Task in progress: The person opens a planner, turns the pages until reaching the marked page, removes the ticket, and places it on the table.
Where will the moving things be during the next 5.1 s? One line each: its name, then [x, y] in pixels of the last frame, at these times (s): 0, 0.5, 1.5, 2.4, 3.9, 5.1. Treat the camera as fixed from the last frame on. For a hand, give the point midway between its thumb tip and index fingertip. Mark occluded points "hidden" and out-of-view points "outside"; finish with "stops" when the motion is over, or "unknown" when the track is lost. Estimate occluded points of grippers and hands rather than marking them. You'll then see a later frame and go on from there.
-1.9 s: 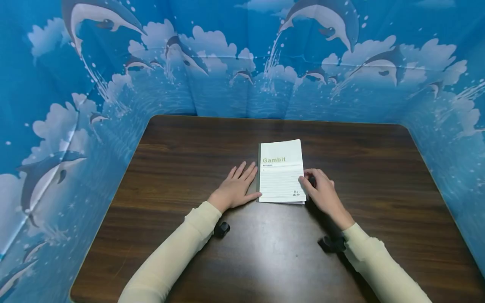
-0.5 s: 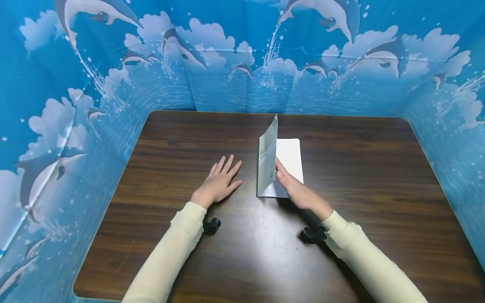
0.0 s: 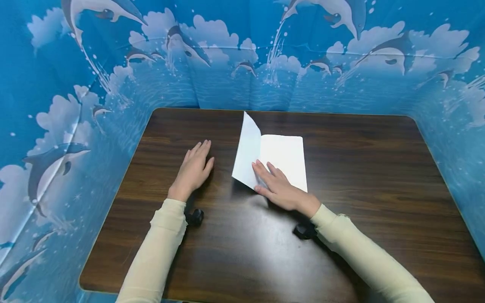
left hand: [208, 149] [223, 155] unknown
right hand: [249, 174] [246, 180] [249, 181] [289, 165] [289, 143] [277, 132]

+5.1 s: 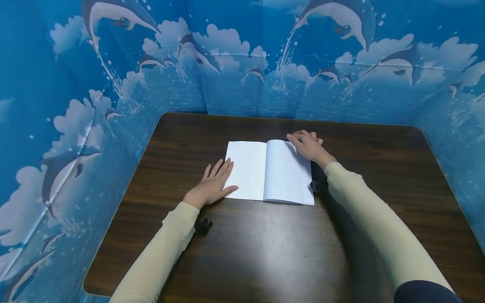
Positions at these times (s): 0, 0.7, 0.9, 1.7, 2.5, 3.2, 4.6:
right hand: [284, 138] [283, 140] [286, 138] [280, 138] [290, 134] [304, 163] [298, 159]

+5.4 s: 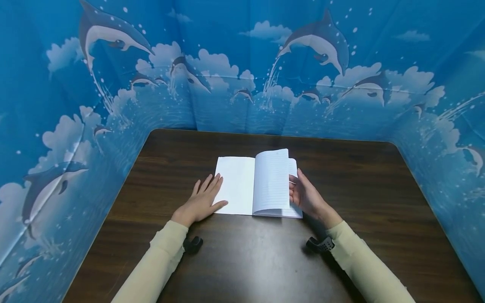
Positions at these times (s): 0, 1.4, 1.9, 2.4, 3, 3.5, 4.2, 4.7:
left hand: [220, 189] [210, 186] [209, 186] [202, 177] [217, 179] unknown
right hand: [283, 173] [269, 171] [259, 172] [250, 181] [248, 187] [260, 177] [280, 162] [278, 163]

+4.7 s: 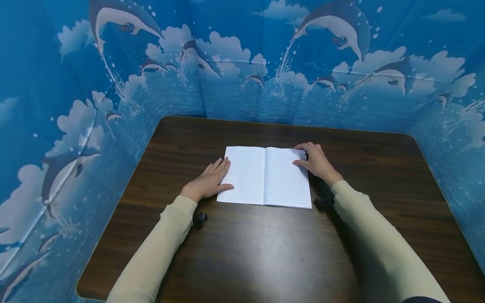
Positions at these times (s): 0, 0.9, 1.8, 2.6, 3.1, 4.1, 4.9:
right hand: [289, 154] [302, 165] [300, 162] [284, 156] [272, 160] [251, 177] [292, 152]

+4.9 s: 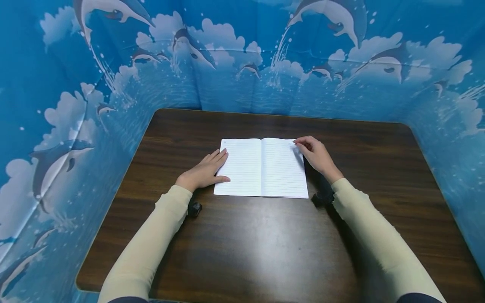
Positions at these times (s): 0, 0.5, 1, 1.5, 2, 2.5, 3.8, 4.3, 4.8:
right hand: [289, 144] [287, 142] [288, 140] [287, 136] [297, 149] [287, 158] [263, 153] [250, 161] [244, 159]

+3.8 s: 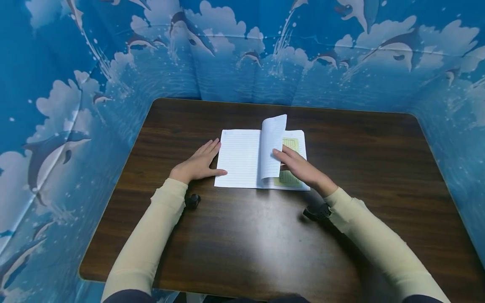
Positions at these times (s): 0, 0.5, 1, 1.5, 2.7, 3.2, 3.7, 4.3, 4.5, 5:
right hand: [265, 147] [252, 156] [245, 154] [242, 168] [299, 146] [296, 153] [292, 151] [292, 154] [295, 154] [298, 151]

